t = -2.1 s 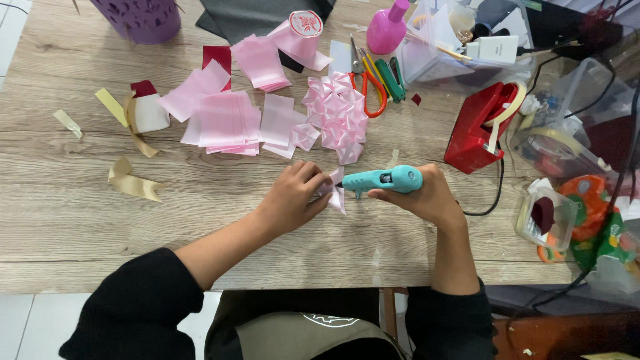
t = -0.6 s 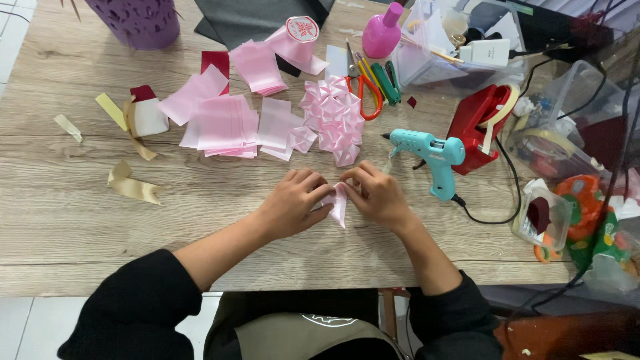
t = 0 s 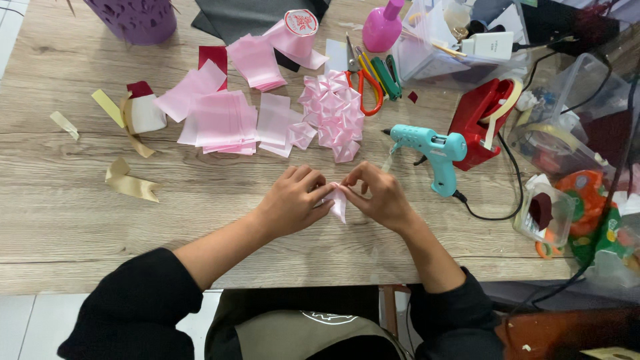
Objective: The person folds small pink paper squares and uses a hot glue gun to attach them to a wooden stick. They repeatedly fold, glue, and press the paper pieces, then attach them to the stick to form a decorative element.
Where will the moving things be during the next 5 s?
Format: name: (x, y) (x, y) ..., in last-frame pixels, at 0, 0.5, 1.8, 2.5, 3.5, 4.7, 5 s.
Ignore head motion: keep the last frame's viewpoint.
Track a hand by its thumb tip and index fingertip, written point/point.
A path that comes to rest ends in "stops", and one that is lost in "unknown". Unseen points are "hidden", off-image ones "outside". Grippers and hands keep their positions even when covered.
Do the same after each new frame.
turquoise hot glue gun: (433, 149) (433, 149) (433, 149) (394, 180) (385, 181) (433, 144) (433, 144)
folded pink ribbon petal: (336, 200) (336, 200) (334, 191) (331, 186) stops
left hand: (332, 200)/(332, 188) (333, 197)/(329, 189) (333, 189)/(331, 181) (324, 187)/(323, 185) stops
right hand: (345, 188)/(351, 185) (341, 192)/(350, 192) (462, 141)/(517, 125) (380, 193)/(405, 196) (369, 195)/(398, 193) (334, 209)/(331, 203) (337, 202)/(334, 200)

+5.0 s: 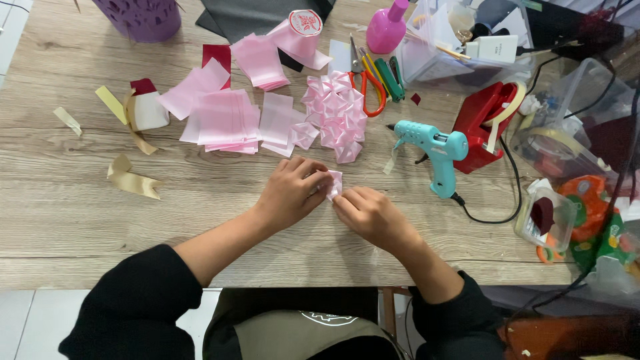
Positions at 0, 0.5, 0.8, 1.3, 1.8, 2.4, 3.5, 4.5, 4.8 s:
folded pink ribbon petal: (332, 184) (332, 185) (333, 185) (332, 184) (332, 183) (334, 174) (332, 169) (285, 135) (284, 108)
left hand: (326, 187)/(328, 181) (329, 190)/(329, 179) (329, 191)/(329, 180) (328, 191)/(330, 180) (328, 192)/(334, 174) (334, 191)/(333, 152) (324, 179)/(310, 169) (298, 141)/(285, 134) (281, 123)/(268, 108)
right hand: (338, 203)/(336, 201) (339, 200)/(339, 198) (340, 192)/(339, 191) (338, 190)/(339, 189) (339, 188)/(350, 165) (343, 177)/(342, 176) (338, 179)/(336, 175) (346, 209)/(344, 227) (376, 172)/(383, 208)

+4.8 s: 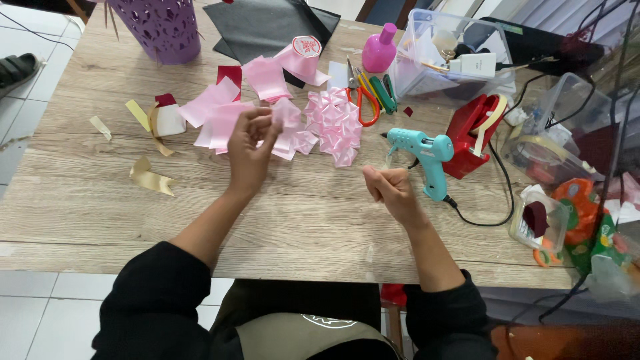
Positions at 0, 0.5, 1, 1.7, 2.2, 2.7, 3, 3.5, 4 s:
turquoise hot glue gun: (425, 150) (425, 150) (422, 147) (397, 171) (385, 176) (384, 175) (412, 156) (410, 139) (414, 144)
folded pink ribbon petal: (286, 115) (363, 144) stops
pink ribbon piece: (283, 139) (283, 139) (301, 159) (326, 187) (330, 198) (331, 198) (333, 196) (336, 196) (337, 192)
left hand: (281, 123)/(270, 111) (269, 156)/(280, 130) (286, 142)/(292, 139) (325, 202)/(324, 185) (327, 215)/(324, 198) (327, 214)/(325, 197) (326, 213)/(327, 196) (324, 212)/(321, 202) (328, 210)/(319, 199)
right hand: (366, 168)/(375, 202) (367, 164)/(370, 168) (414, 142)/(465, 125) (384, 184)/(395, 176) (368, 188)/(391, 180) (368, 187)/(395, 183) (390, 167)/(414, 167) (410, 135)/(470, 123) (347, 186)/(348, 176)

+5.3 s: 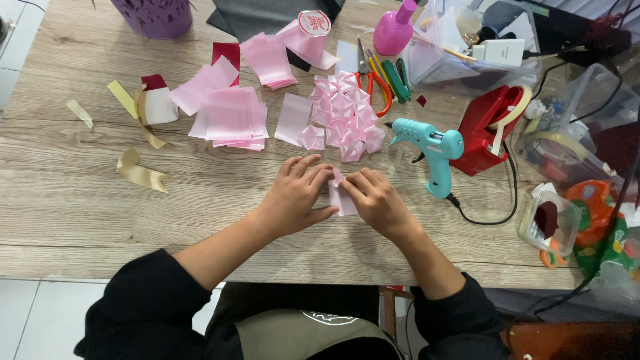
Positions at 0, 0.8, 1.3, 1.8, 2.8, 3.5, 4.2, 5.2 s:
turquoise hot glue gun: (432, 145) (432, 145) (432, 145) (431, 143) (402, 176) (407, 174) (442, 148) (442, 148)
pink ribbon piece: (342, 195) (343, 194) (345, 194) (333, 178) stops
left hand: (333, 209)/(330, 180) (336, 208)/(335, 189) (338, 209)/(335, 175) (337, 204)/(343, 187) (343, 214)/(342, 188) (340, 210)/(340, 190) (331, 191)/(327, 192) (325, 194)/(326, 158)
right hand: (347, 184)/(342, 184) (351, 188)/(345, 188) (358, 177)/(358, 171) (402, 155)/(415, 153) (390, 187)/(419, 192) (392, 184)/(422, 190) (453, 142)/(499, 135) (340, 184)/(341, 182)

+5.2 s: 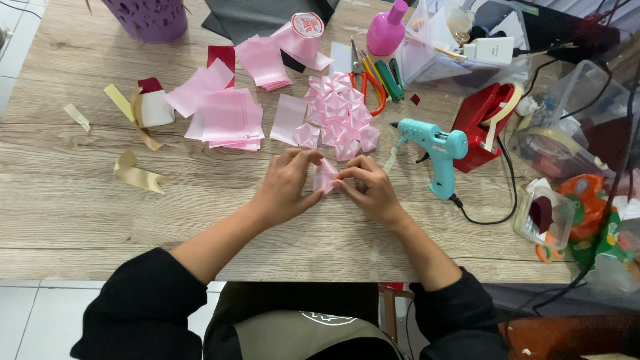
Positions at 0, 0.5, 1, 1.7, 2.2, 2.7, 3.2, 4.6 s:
turquoise hot glue gun: (435, 145) (435, 145) (435, 145) (435, 145) (435, 145) (434, 142) (419, 161) (399, 169)
left hand: (321, 193)/(321, 157) (317, 197)/(322, 160) (317, 198)/(320, 182) (313, 194)/(321, 182) (314, 186)/(323, 175) (322, 187)/(325, 178) stops
right hand: (335, 182)/(337, 180) (331, 181)/(333, 179) (330, 182)/(338, 180) (329, 182)/(337, 177) (328, 191)/(326, 161) (424, 138)/(478, 120) (398, 172)/(399, 178) (383, 182)/(405, 187)

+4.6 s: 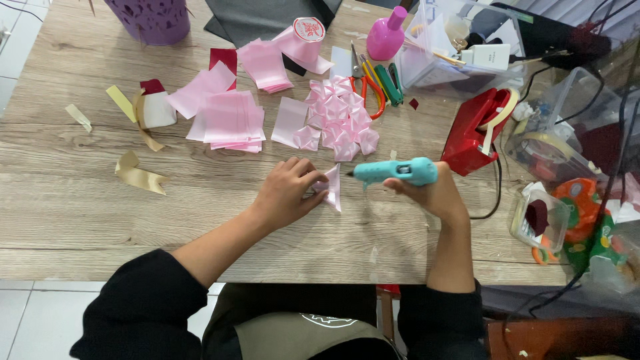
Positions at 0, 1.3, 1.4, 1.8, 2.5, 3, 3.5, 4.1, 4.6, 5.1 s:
turquoise hot glue gun: (400, 172) (434, 147) (434, 147) (434, 147) (434, 147) (434, 147) (434, 147) (423, 164) (390, 184) (386, 185)
right hand: (385, 185)/(406, 190) (341, 181)/(343, 175) (340, 181)/(343, 177) (340, 186)/(341, 186) (342, 191)/(339, 191) (352, 196)/(344, 201) (450, 146)/(505, 140) (391, 181)/(398, 180) (376, 200)/(397, 201) (374, 201)/(404, 202)

